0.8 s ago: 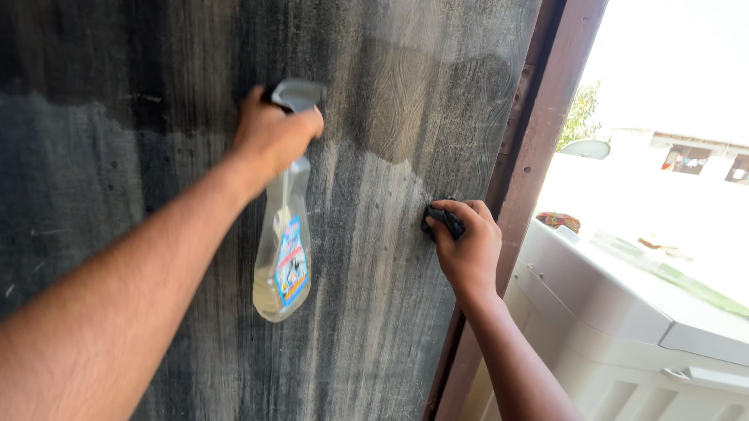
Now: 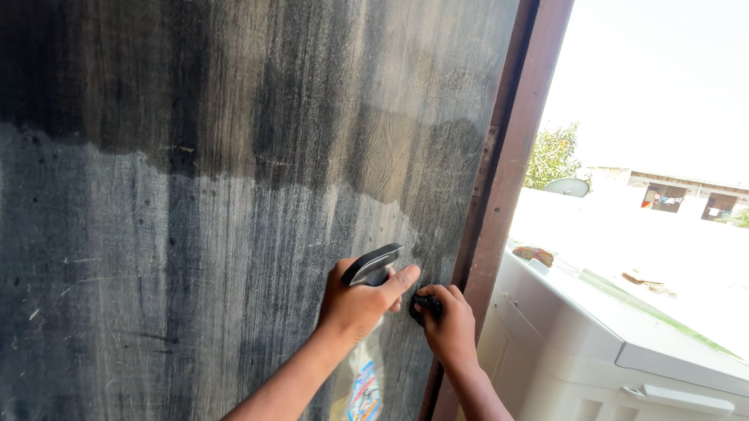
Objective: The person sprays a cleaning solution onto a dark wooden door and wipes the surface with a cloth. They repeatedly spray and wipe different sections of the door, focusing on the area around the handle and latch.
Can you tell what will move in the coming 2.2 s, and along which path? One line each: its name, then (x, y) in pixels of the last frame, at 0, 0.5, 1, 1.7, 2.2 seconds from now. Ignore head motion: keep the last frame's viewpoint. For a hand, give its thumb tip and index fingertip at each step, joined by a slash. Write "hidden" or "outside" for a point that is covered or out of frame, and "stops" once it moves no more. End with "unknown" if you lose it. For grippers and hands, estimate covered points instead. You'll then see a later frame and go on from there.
clear spray bottle: (364, 357) (278, 354) (264, 276) (274, 273) (273, 271)
small black scrubbing cloth: (424, 308) (428, 310) (425, 301) (429, 237) (405, 235)
left hand: (416, 269)/(399, 290) (319, 265)/(305, 285) (301, 189)/(300, 194) stops
right hand: (421, 304)/(424, 291) (423, 307)/(427, 295) (419, 300)/(424, 289) (428, 233)/(432, 219) (416, 237)/(412, 214)

